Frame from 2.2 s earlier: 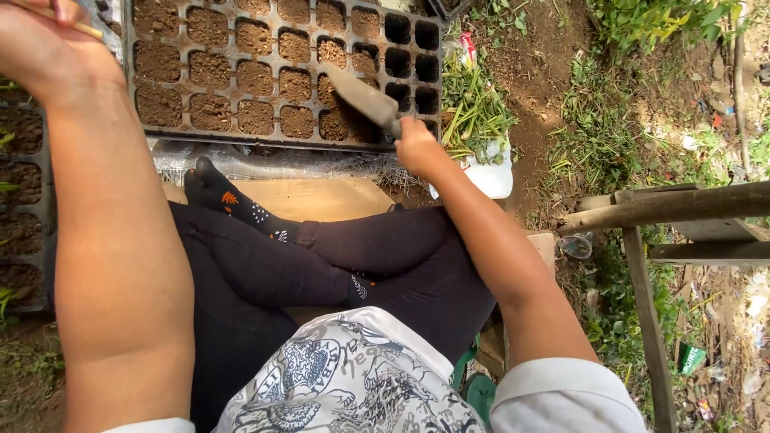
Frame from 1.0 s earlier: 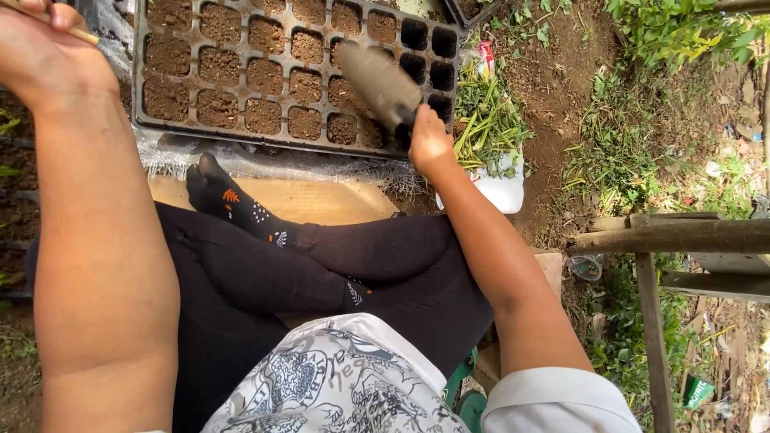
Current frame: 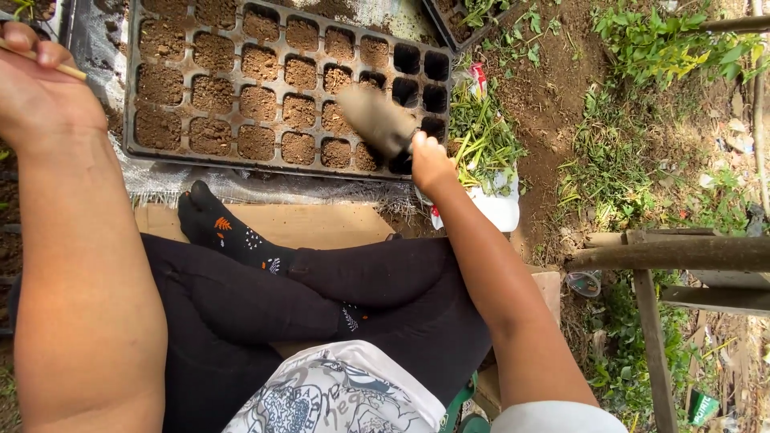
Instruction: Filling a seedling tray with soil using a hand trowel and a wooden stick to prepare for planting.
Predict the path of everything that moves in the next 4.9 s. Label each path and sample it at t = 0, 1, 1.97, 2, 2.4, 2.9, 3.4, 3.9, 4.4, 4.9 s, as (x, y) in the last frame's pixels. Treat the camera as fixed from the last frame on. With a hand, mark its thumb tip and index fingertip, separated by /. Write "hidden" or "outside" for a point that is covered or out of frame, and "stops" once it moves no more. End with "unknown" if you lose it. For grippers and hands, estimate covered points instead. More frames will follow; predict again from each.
hand trowel with green-accented handle: (387, 126) (387, 117) (357, 140) (363, 132) (325, 42) outside outside outside (341, 8) (395, 118)
thin wooden stick: (36, 58) (16, 49) outside outside outside outside outside outside outside (115, 41)
left hand: outside outside outside outside outside outside outside outside outside outside/(81, 3)
right hand: (418, 159)/(418, 148) (416, 154)/(418, 143) (393, 161)/(393, 151) (393, 161)/(396, 148) (346, 85)/(352, 59) outside outside outside/(291, 3) (383, 8)/(392, 27) (422, 100)/(445, 126)

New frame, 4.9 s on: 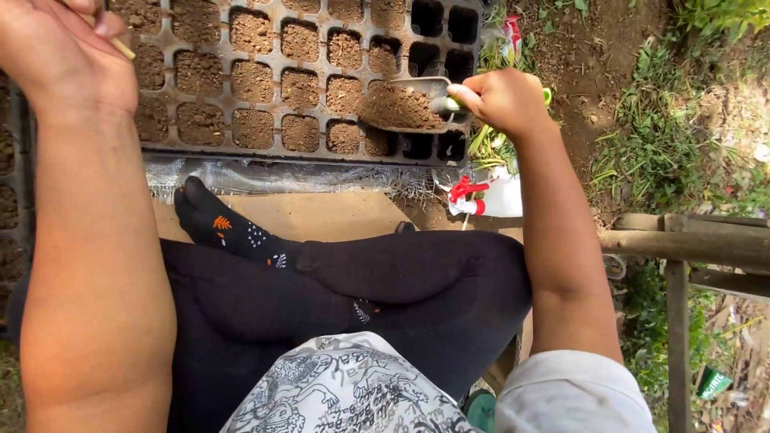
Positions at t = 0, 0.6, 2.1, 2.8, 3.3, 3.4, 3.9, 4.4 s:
hand trowel with green-accented handle: (421, 105) (405, 116) (408, 78) (441, 67) (435, 53) (424, 43) (354, 112) (338, 143)
thin wooden stick: (96, 23) (89, 13) outside outside outside outside (41, 2) (4, 8)
right hand: (453, 85)/(479, 115) (434, 94)/(467, 116) (439, 64)/(466, 98) (473, 82)/(487, 83) (462, 89)/(468, 68) (447, 84)/(457, 64) (382, 150)/(388, 130) (366, 182)/(375, 154)

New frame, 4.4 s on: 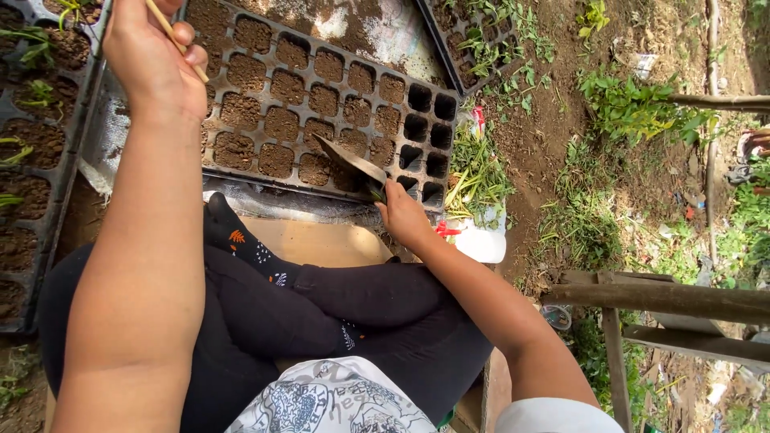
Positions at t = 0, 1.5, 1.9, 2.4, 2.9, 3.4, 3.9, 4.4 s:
hand trowel with green-accented handle: (359, 170) (342, 154) (379, 117) (366, 126) (374, 119) (381, 119) (392, 113) (417, 112)
thin wooden stick: (172, 34) (202, 25) (206, 29) (204, 29) (193, 13) (184, 1) (186, 0) outside
right hand: (380, 204)/(388, 181) (360, 179)/(378, 174) (380, 149)/(396, 151) (371, 153)/(388, 157) (377, 151)/(392, 150) (384, 150)/(399, 153) (393, 143)/(405, 147) (415, 138)/(426, 147)

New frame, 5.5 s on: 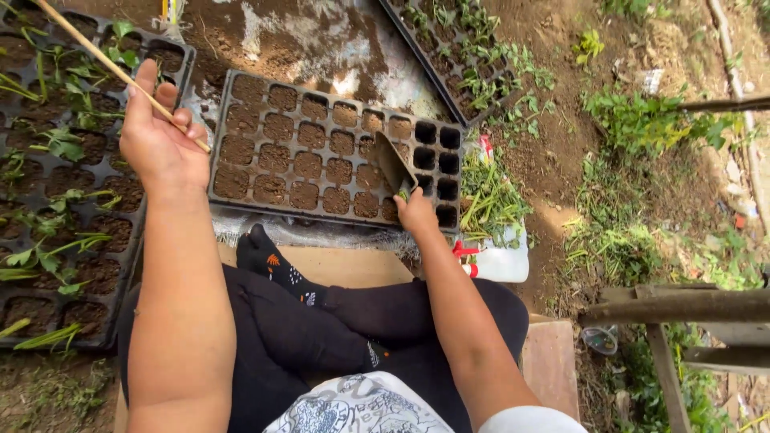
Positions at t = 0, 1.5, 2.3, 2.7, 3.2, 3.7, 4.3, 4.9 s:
hand trowel with green-accented handle: (398, 172) outside (226, 11) outside (310, 18) (290, 58) (291, 65) (398, 126)
thin wooden stick: (118, 71) (99, 26) (117, 31) (128, 30) (156, 32) (161, 29) (167, 34) (186, 60)
left hand: (133, 88)/(147, 64) (136, 45)/(139, 25) (154, 53)/(157, 33) (163, 53)/(171, 33) (183, 53)/(192, 36) (184, 47)/(195, 34) (186, 50)/(198, 36) (179, 60)/(189, 39)
right hand: (401, 195)/(417, 197) (277, 30)/(281, 31) (246, 6)/outside outside (328, 44)/(328, 30) (312, 80)/(312, 74) (319, 70)/(320, 80) (421, 143)/(422, 152)

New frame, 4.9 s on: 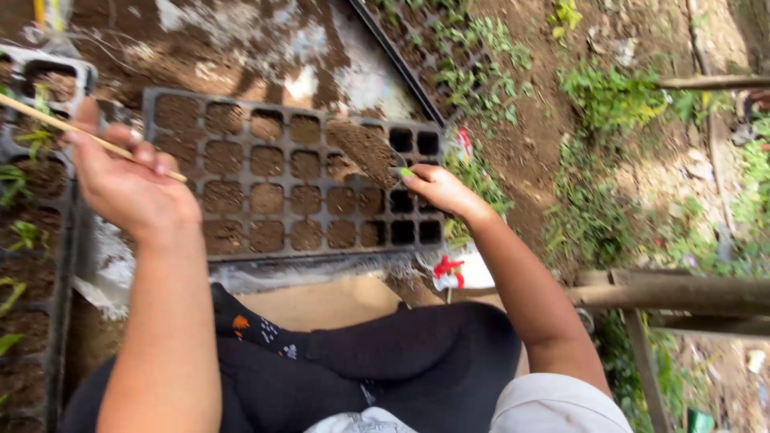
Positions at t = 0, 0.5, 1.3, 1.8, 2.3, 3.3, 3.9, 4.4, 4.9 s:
hand trowel with green-accented handle: (378, 159) (429, 172) (423, 168) (417, 171) (397, 170) (303, 81) (173, 52) (279, 75) (256, 96)
thin wooden stick: (82, 135) (124, 165) hidden hidden hidden outside outside (9, 92) (256, 122)
left hand: (70, 139)/(81, 102) (82, 151)/(98, 145) unknown
right hand: (407, 178)/(408, 186) (445, 205)/(443, 200) (440, 211)/(444, 199) (416, 222)/(431, 200) (391, 216)/(404, 202) (332, 123)/(335, 97) (227, 58)/(205, 37) (317, 86)/(308, 67) (284, 96)/(291, 94)

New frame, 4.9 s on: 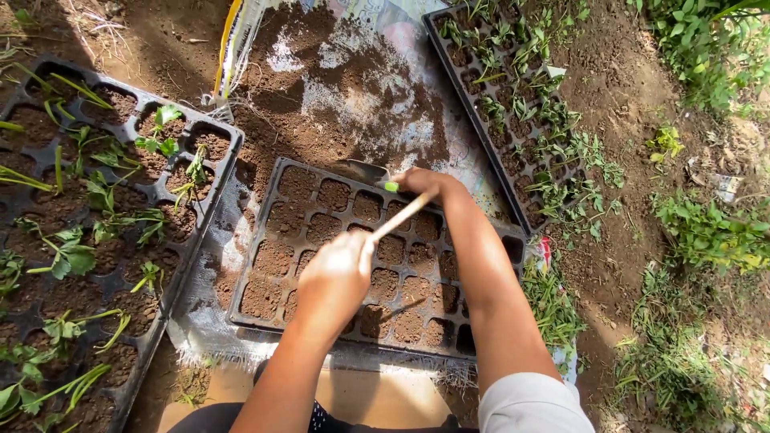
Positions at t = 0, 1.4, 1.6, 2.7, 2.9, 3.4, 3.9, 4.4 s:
hand trowel with green-accented handle: (373, 176) (521, 309) (528, 308) (518, 294) (513, 292) (504, 281) (482, 284) (448, 177)
thin wooden stick: (391, 224) (340, 204) (335, 207) (319, 209) (316, 207) (311, 208) (309, 202) (269, 174)
left hand: (362, 239)/(360, 239) (332, 243)/(348, 224) (328, 244)/(344, 226) (319, 243)/(336, 223) (317, 240)/(333, 221) (311, 236)/(329, 217) (310, 239)/(328, 221) (291, 226)/(310, 205)
right hand: (400, 183)/(403, 178) (544, 346)/(543, 350) (546, 345)/(542, 349) (519, 342)/(534, 324) (510, 342)/(526, 323) (488, 323)/(511, 310) (471, 331)/(494, 311) (463, 215)/(473, 199)

